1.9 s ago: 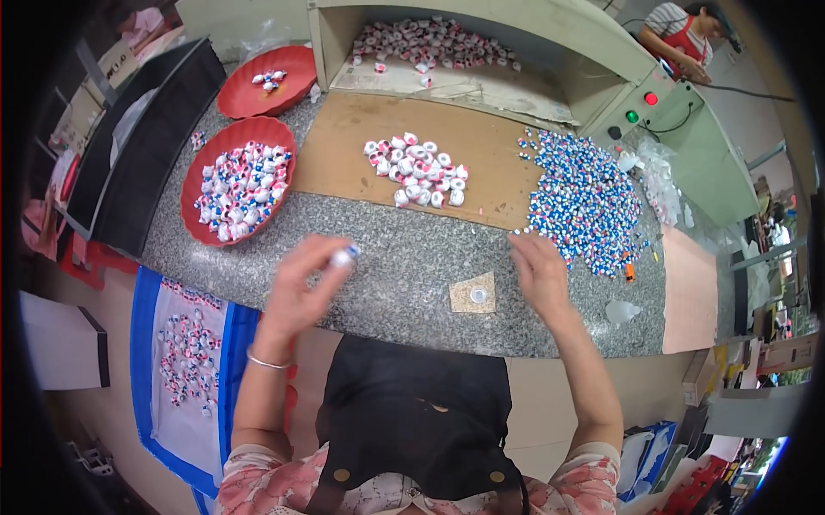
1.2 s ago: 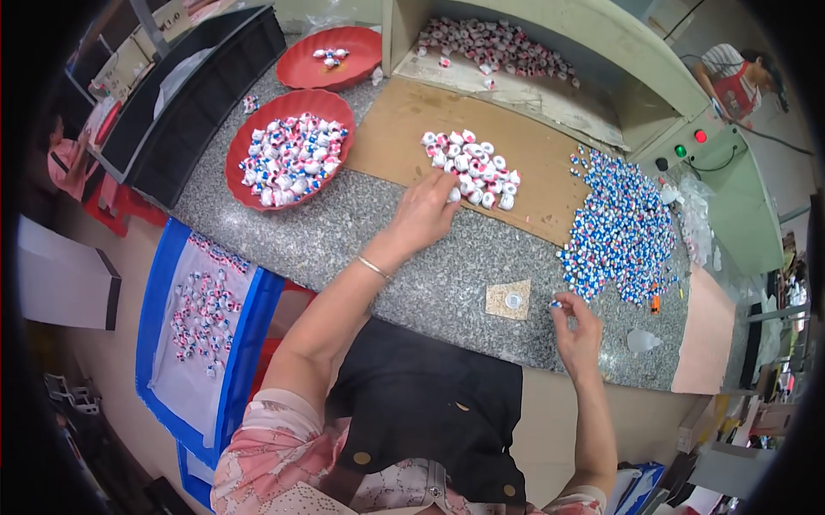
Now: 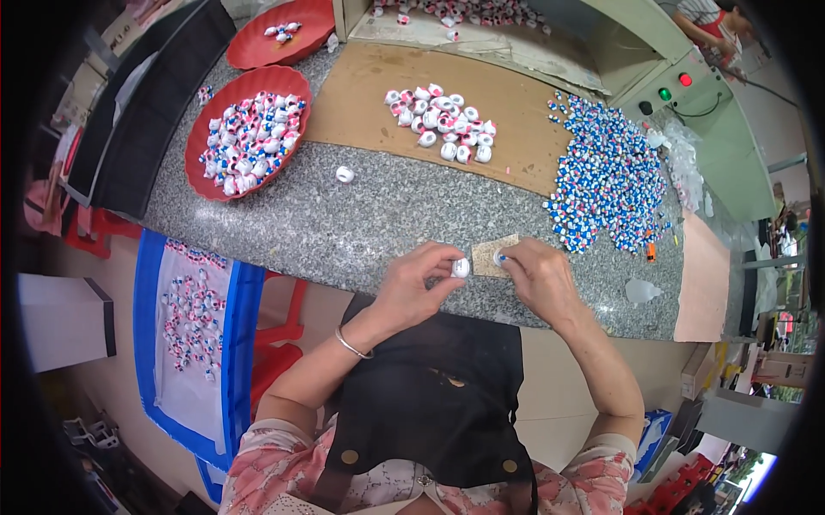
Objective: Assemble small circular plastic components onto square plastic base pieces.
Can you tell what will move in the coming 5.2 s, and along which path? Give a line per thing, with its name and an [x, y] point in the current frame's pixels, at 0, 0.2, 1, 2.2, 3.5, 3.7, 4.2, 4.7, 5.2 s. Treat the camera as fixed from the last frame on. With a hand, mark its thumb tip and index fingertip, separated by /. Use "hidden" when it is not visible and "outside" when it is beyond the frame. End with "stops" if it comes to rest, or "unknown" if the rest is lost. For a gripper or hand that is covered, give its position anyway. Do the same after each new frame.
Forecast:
small blue plastic piece: [500, 257] [506, 263] [463, 283] hidden hidden hidden hidden hidden hidden
white and pink plastic piece: [344, 174] [344, 174] [344, 174] [451, 256] [486, 279] [483, 294] [459, 284] hidden hidden
small blue plastic piece: hidden hidden hidden [546, 264] [498, 275] [497, 293] [473, 285] hidden hidden
small blue plastic piece: hidden hidden hidden hidden hidden hidden hidden [558, 228] [540, 265]
left hand: [459, 282]/[465, 260] [470, 281]/[476, 259] [445, 280]/[460, 266] [448, 268]/[461, 239] [477, 287]/[486, 266] [480, 299]/[496, 289] [452, 289]/[469, 273] [304, 147]/[298, 119] [448, 162]/[450, 144]
right hand: [508, 263]/[509, 255] [506, 270]/[505, 262] [477, 289]/[474, 273] [548, 269]/[548, 260] [503, 281]/[499, 274] [501, 297]/[498, 289] [481, 294]/[477, 284] [554, 235]/[559, 227] [544, 270]/[544, 262]

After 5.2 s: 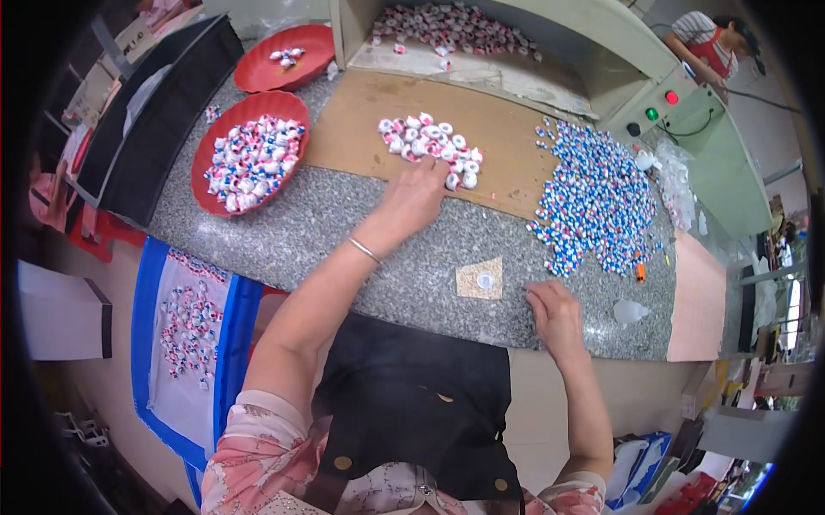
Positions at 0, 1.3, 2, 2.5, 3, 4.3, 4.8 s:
white and pink plastic piece: hidden [456, 287] [473, 319] [285, 169] hidden hidden hidden
small blue plastic piece: [527, 288] [492, 279] [481, 318] [290, 166] hidden hidden hidden
white and pink plastic piece: [451, 182] [451, 182] [451, 182] [451, 182] [454, 184] [435, 286] [460, 286]
small blue plastic piece: hidden hidden hidden hidden [529, 276] [490, 284] [493, 280]
left hand: [440, 190]/[441, 172] [454, 301]/[460, 281] [466, 315]/[482, 312] [285, 185]/[289, 162] [445, 199]/[448, 182] [436, 300]/[446, 273] [456, 301]/[464, 278]
right hand: [531, 294]/[531, 286] [496, 285]/[495, 277] [482, 322]/[479, 314] [556, 273]/[553, 264] [534, 281]/[531, 275] [500, 286]/[496, 281] [498, 285]/[497, 279]

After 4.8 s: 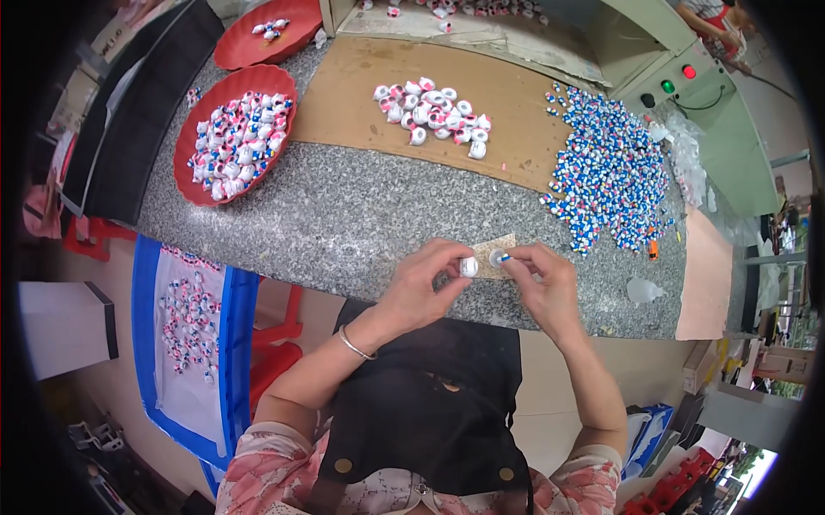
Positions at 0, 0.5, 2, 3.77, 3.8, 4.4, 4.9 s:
white and pink plastic piece: [468, 267] [486, 288] hidden hidden hidden hidden hidden
small blue plastic piece: [503, 257] [501, 290] hidden hidden hidden hidden hidden
white and pink plastic piece: [477, 149] [477, 149] [477, 149] [448, 270] [450, 271] [479, 289] [470, 295]
small blue plastic piece: hidden hidden hidden [497, 257] [496, 259] [494, 287] [482, 297]
left hand: [464, 281]/[472, 257] [479, 294]/[499, 277] [312, 185]/[314, 161] [445, 284]/[450, 260] [448, 284]/[453, 260] [471, 301]/[486, 279] [469, 298]/[481, 295]
right hand: [508, 263]/[507, 256] [504, 295]/[503, 288] [576, 260]/[577, 251] [509, 264]/[505, 259] [508, 264]/[505, 259] [496, 292]/[493, 285] [489, 303]/[488, 292]

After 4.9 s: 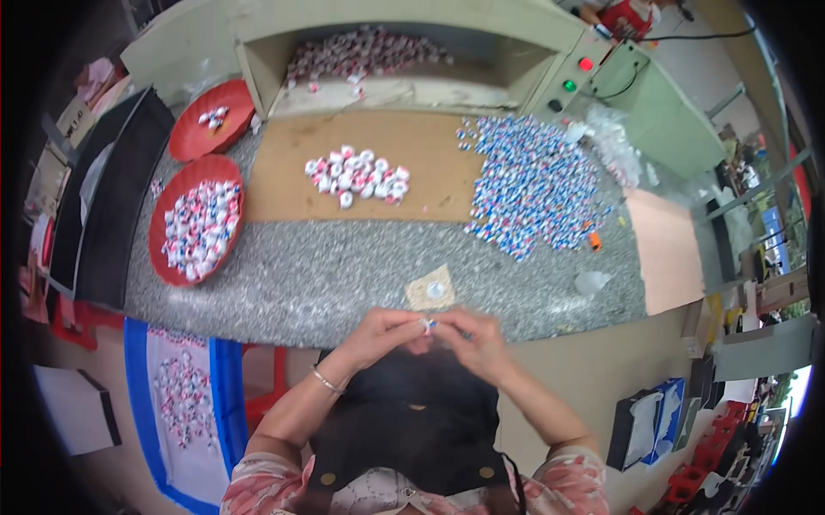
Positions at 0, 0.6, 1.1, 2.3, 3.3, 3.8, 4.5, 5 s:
translucent glue bottle: [592, 282] [591, 279] [604, 281] [469, 300] [460, 288] [458, 287] [471, 298] [590, 280]
left hand: [422, 327]/[434, 324] [199, 248]/[189, 232] [218, 240]/[213, 226] [308, 303]/[309, 292] [323, 292]/[325, 283] [323, 293]/[326, 285] [322, 294]/[323, 287] [317, 283]/[320, 277]
right hand: [439, 328]/[436, 318] [574, 293]/[611, 277] [589, 281]/[598, 268] [466, 314]/[469, 286] [479, 301]/[473, 276] [480, 302]/[470, 274] [474, 312]/[477, 289] [577, 286]/[588, 271]

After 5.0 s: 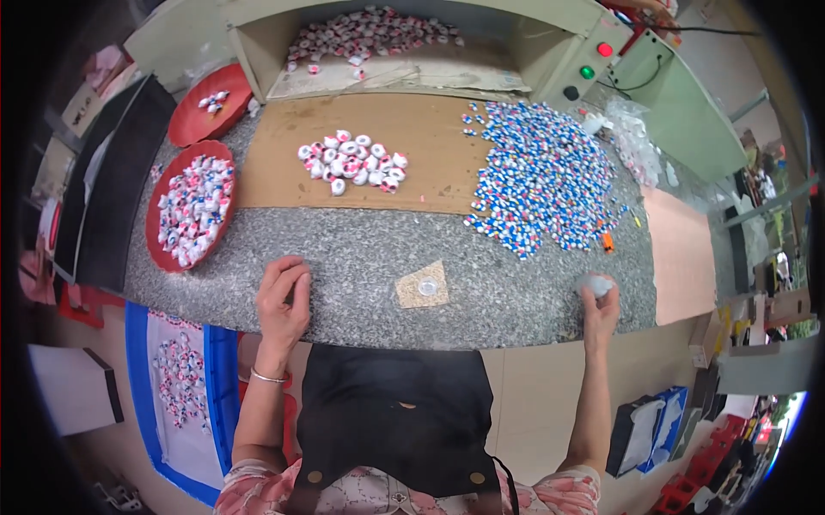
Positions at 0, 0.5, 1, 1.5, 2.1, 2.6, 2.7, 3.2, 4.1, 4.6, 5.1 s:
pile of white and pink plastic pieces: [352, 162] [354, 160] [368, 168] [354, 223] [347, 229] stops
white and pink plastic piece: hidden hidden hidden hidden [374, 367] [398, 383] [402, 385] [410, 341] [384, 310] [389, 319] [377, 316]
small blue plastic piece: hidden hidden hidden hidden hidden hidden hidden hidden [474, 297] [485, 299] [432, 285]
left hand: [303, 277]/[305, 271] [358, 170]/[353, 155] [359, 145]/[360, 135] [354, 193]/[356, 179] [382, 355]/[393, 327] [339, 307]/[342, 286] [342, 343]/[343, 328] [400, 344]/[407, 326] [383, 324]/[393, 300] [385, 339]/[389, 310] [379, 331]/[381, 302]
right hand: [581, 290]/[594, 275] [521, 267]/[524, 252] [390, 162]/[396, 140] [366, 197]/[362, 170] [488, 330]/[481, 317] [404, 372]/[396, 364] [404, 388]/[395, 375] [444, 348]/[438, 320] [473, 305]/[474, 294] [490, 304]/[485, 296] [452, 295]/[440, 286]

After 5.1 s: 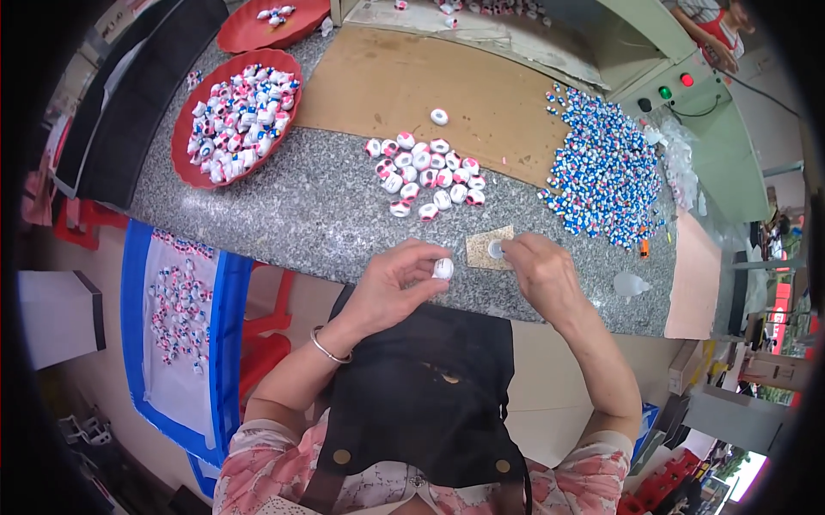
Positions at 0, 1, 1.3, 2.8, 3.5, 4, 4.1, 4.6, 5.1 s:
white and pink plastic piece: [442, 268] [484, 279] [477, 290] hidden hidden hidden hidden hidden hidden
small blue plastic piece: [500, 247] [498, 279] [488, 291] hidden hidden hidden hidden hidden hidden
white and pink plastic piece: [428, 211] [428, 211] [428, 211] [439, 227] [433, 270] [443, 265] [451, 260] [482, 264] [488, 291]
small blue plastic piece: hidden hidden hidden hidden [522, 260] [499, 244] [498, 245] [502, 264] [497, 293]
left hand: [442, 285]/[450, 254] [477, 292]/[496, 267] [474, 292]/[493, 287] [439, 246]/[451, 221] [431, 284]/[446, 260] [442, 283]/[452, 256] [449, 282]/[457, 253] [475, 277]/[486, 256] [483, 293]/[500, 288]
right hand: [516, 261]/[508, 250] [501, 285]/[497, 272] [490, 296]/[489, 285] [536, 277]/[528, 264] [526, 265]/[524, 255] [515, 255]/[505, 243] [513, 254]/[505, 245] [507, 267]/[500, 261] [497, 298]/[497, 285]

